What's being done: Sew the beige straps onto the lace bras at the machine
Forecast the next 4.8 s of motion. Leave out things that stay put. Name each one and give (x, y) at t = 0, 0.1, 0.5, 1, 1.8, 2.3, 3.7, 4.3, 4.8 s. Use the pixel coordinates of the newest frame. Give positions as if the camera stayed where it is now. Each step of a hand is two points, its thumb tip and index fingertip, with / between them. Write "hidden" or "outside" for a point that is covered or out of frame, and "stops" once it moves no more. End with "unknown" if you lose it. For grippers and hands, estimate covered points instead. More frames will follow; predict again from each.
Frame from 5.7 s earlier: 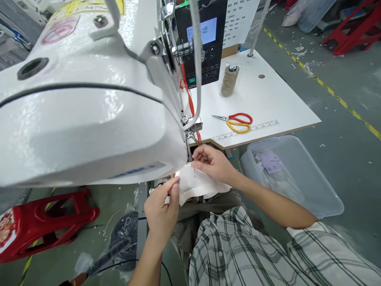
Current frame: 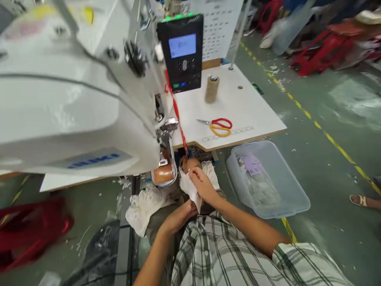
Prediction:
white lace bra with beige straps: (198, 181) (194, 185) (182, 187) (177, 195) (175, 195) (182, 188) (190, 186) (181, 190) (153, 194)
right hand: (190, 173)/(188, 177) (186, 177)/(184, 179) (181, 191)/(181, 188) (188, 188)/(189, 189) (180, 195)/(178, 197) (187, 198)/(188, 203) (195, 195)/(198, 198) (192, 194)/(195, 196) (166, 177)/(175, 177)

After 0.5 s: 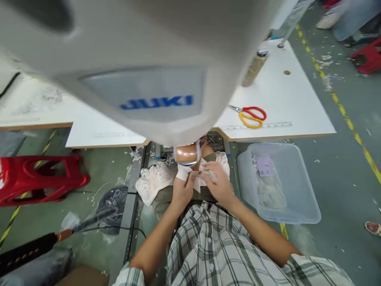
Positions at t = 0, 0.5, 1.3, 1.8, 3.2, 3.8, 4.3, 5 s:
white lace bra with beige straps: (204, 170) (198, 176) (196, 176) (204, 171) (213, 171) (206, 173) (183, 170) (187, 161)
left hand: (199, 172)/(198, 174) (193, 180)/(196, 182) (198, 179)/(198, 174) (204, 184)/(204, 182) (215, 180)/(210, 182) (202, 180)/(200, 172) unknown
right hand: (202, 173)/(202, 171) (210, 173)/(211, 174) (202, 177)/(199, 179) (208, 182)/(208, 187) (217, 181)/(219, 184) (218, 179)/(222, 182) (198, 155)/(212, 156) (198, 148)/(194, 149)

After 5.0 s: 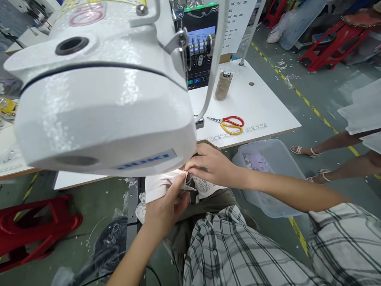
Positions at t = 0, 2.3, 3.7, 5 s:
white lace bra with beige straps: (182, 183) (203, 179) (209, 192) hidden
left hand: (184, 190)/(184, 175) (184, 186)/(176, 168) (217, 219)/(203, 192) unknown
right hand: (188, 169)/(185, 171) (176, 149)/(173, 144) (213, 184)/(213, 191) unknown

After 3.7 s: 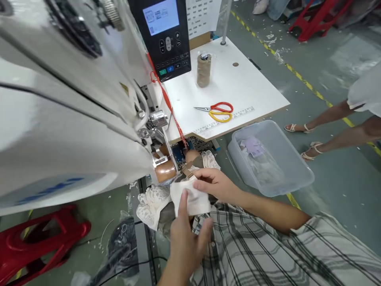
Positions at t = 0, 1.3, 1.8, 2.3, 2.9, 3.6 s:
white lace bra with beige straps: (192, 191) hidden hidden (222, 176) (192, 182) (185, 186)
red and yellow scissors: (216, 111) (216, 111) (220, 111) (227, 110) (206, 199) (198, 204)

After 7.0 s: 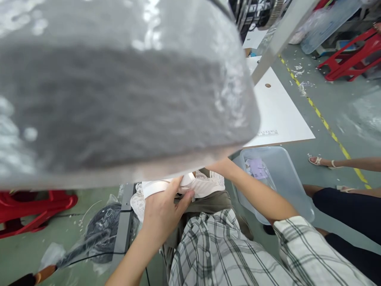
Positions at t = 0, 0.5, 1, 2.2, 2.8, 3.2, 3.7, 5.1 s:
white lace bra with beige straps: (193, 185) (193, 185) (193, 185) (183, 185) (184, 183) (204, 190) (218, 189) (221, 206)
left hand: (189, 190)/(185, 177) (190, 189)/(185, 177) (190, 188)/(182, 173) (192, 191)/(178, 169) (194, 194)/(168, 167) (232, 233)/(214, 200) (226, 215)/(232, 191) unknown

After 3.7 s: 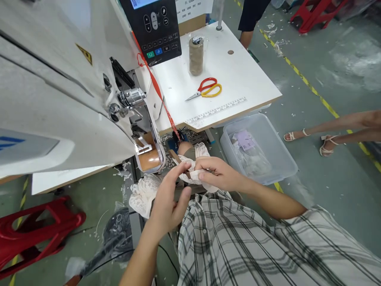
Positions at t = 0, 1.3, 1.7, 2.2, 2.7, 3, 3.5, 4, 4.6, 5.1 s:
white lace bra with beige straps: (193, 168) (199, 183) (196, 160) (188, 162) (191, 157) stops
white lace bra with beige straps: (143, 195) (143, 195) (143, 195) (135, 199) (171, 219) (232, 212) (205, 187) (194, 173) (201, 178) (192, 189)
right hand: (197, 175)/(202, 181) (227, 181)/(224, 179) (212, 158)/(212, 143) (184, 175)/(180, 160) (167, 222)/(183, 216) (248, 235)/(225, 215) (203, 160)/(205, 165) (246, 118)/(247, 124) (207, 162)/(206, 168) (190, 183)/(192, 185)

